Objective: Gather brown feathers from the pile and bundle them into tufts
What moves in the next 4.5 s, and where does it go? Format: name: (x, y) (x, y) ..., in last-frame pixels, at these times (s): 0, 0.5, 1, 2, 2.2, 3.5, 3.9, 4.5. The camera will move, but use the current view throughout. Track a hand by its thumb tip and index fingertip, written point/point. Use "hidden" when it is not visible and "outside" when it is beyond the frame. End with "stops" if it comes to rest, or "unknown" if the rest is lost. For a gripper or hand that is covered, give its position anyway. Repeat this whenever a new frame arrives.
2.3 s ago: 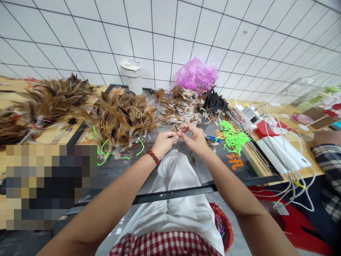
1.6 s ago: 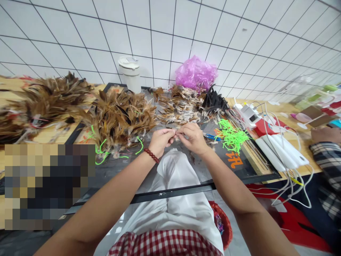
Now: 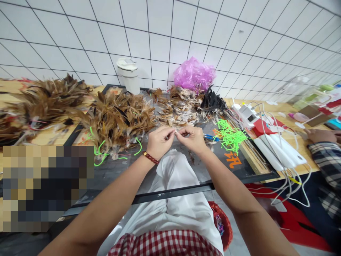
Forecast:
left hand: (175, 135)/(178, 132) (170, 133)/(174, 131) (173, 132)/(174, 131) (175, 136)/(176, 137) (176, 133)/(175, 135) (175, 132)/(169, 133) (174, 129)/(169, 133) (178, 135)/(172, 137)
right hand: (177, 134)/(179, 137) (173, 136)/(173, 138) (176, 131)/(175, 133) (183, 125)/(184, 128) (181, 128)/(182, 131) (178, 131)/(179, 133) (175, 137)/(175, 139) (178, 140)/(174, 143)

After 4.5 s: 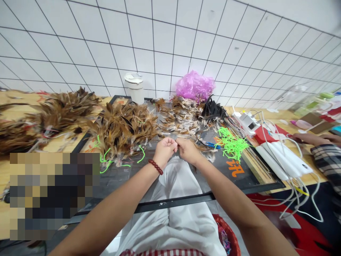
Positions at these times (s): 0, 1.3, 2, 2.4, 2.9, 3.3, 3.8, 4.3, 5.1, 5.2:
small tuft of brown feathers: (176, 143) (178, 135) (180, 131) (182, 131) (180, 132) (177, 134) (197, 149) (196, 150) (202, 144) (204, 143)
left hand: (180, 143)/(175, 145) (183, 141)/(179, 146) (182, 143)/(179, 146) (183, 143)/(182, 146) (179, 143)/(179, 144) (138, 154)/(136, 154) (162, 152)/(161, 147) (179, 134)/(179, 131) (188, 137)/(186, 140) (184, 135)/(184, 136)
right hand: (180, 147)/(177, 150) (179, 139)/(179, 142) (179, 139)/(180, 142) (181, 137)/(183, 142) (182, 135)/(181, 135) (179, 139)/(179, 135) (206, 123)/(204, 120) (192, 148)/(196, 146) (202, 146)/(203, 141) (208, 152)/(208, 148)

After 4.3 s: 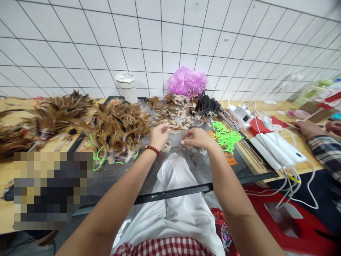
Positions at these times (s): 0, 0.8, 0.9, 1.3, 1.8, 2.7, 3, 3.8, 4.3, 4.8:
small tuft of brown feathers: (186, 144) (192, 139) (194, 137) (187, 129) (180, 129) (182, 130) (180, 131) (169, 127) (168, 127) (170, 128)
left hand: (171, 131)/(171, 127) (178, 132)/(177, 135) (175, 131)/(175, 132) (176, 134)/(177, 135) (180, 136)/(180, 137) (175, 132)/(176, 133) (173, 133)/(175, 133) (177, 136)/(177, 137) stops
right hand: (184, 143)/(188, 141) (193, 140)/(195, 135) (200, 146)/(201, 143) (188, 126)/(191, 128) (180, 124)/(184, 126) (187, 125)/(188, 126) (182, 124)/(186, 125) (197, 125)/(196, 122) (197, 140)/(199, 142) (177, 133)/(179, 134)

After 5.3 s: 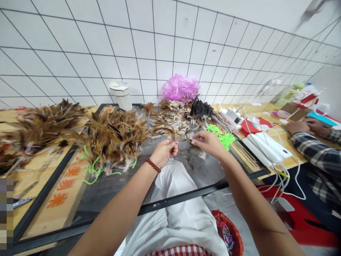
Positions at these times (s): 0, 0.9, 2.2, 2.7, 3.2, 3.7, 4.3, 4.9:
small tuft of brown feathers: (170, 133) (164, 132) (174, 134) (167, 129) (160, 129) (151, 127) (145, 129) (155, 130)
left hand: (176, 143)/(177, 143) (174, 142)/(173, 141) (178, 140)/(178, 142) (174, 137)/(174, 139) (167, 134)/(167, 135) (157, 132)/(157, 133) (150, 133)/(152, 135) (162, 133)/(162, 135)
right hand: (193, 142)/(192, 140) (173, 139)/(176, 140) (176, 141)/(177, 133) (184, 134)/(187, 123) (185, 139)/(184, 138) (182, 143)/(181, 140) (172, 124)/(171, 124) (169, 138)/(169, 137)

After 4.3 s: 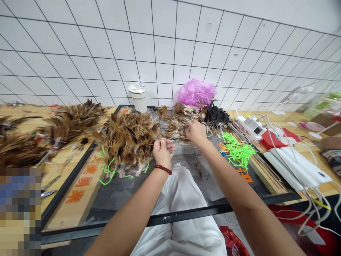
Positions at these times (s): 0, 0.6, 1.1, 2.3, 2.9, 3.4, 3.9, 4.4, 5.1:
small tuft of brown feathers: (159, 134) (169, 135) (195, 136) (187, 138) (168, 136) (166, 135) (166, 136) (167, 135) (164, 131)
few loose brown feathers: hidden hidden hidden hidden hidden (175, 112) (172, 108) (184, 141) (186, 138)
left hand: (165, 138)/(165, 140) (176, 139)/(176, 141) (187, 143)/(190, 146) (191, 148)/(190, 152) (174, 139)/(176, 141) (173, 139)/(175, 141) (173, 138)/(175, 141) (174, 138)/(175, 141) (172, 136)/(174, 137)
right hand: (186, 130)/(185, 129) (183, 145)/(182, 144) (190, 141)/(189, 144) (189, 142)/(188, 145) (187, 128)/(184, 128) (174, 125)/(178, 122) (183, 114)/(184, 116) (190, 141)/(190, 137) (195, 141)/(192, 140)

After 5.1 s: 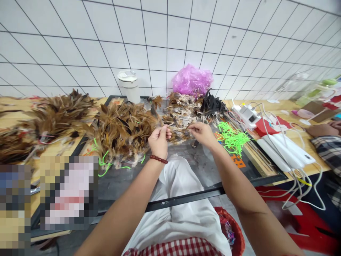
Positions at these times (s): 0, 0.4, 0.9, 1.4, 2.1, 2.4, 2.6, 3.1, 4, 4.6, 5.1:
small tuft of brown feathers: (159, 121) (185, 130) (194, 132) (186, 128) (183, 132) (183, 132) (182, 132) (171, 127) (178, 130) (164, 124) (174, 128)
left hand: (167, 126)/(169, 128) (190, 142)/(188, 148) (192, 144)/(191, 149) (191, 140)/(190, 144) (185, 139)/(185, 136) (186, 139)/(185, 137) (186, 139)/(186, 137) (174, 132)/(173, 131) (180, 133)/(180, 133) (168, 127)/(165, 128) (178, 130)/(178, 132)
right hand: (190, 131)/(188, 130) (185, 140)/(185, 143) (204, 117)/(202, 119) (188, 134)/(190, 140) (203, 144)/(206, 142) (212, 120)/(214, 123) (211, 119)/(211, 120) (196, 129)/(193, 129) (180, 134)/(180, 135) (190, 138)/(183, 134) (187, 129)/(189, 131)

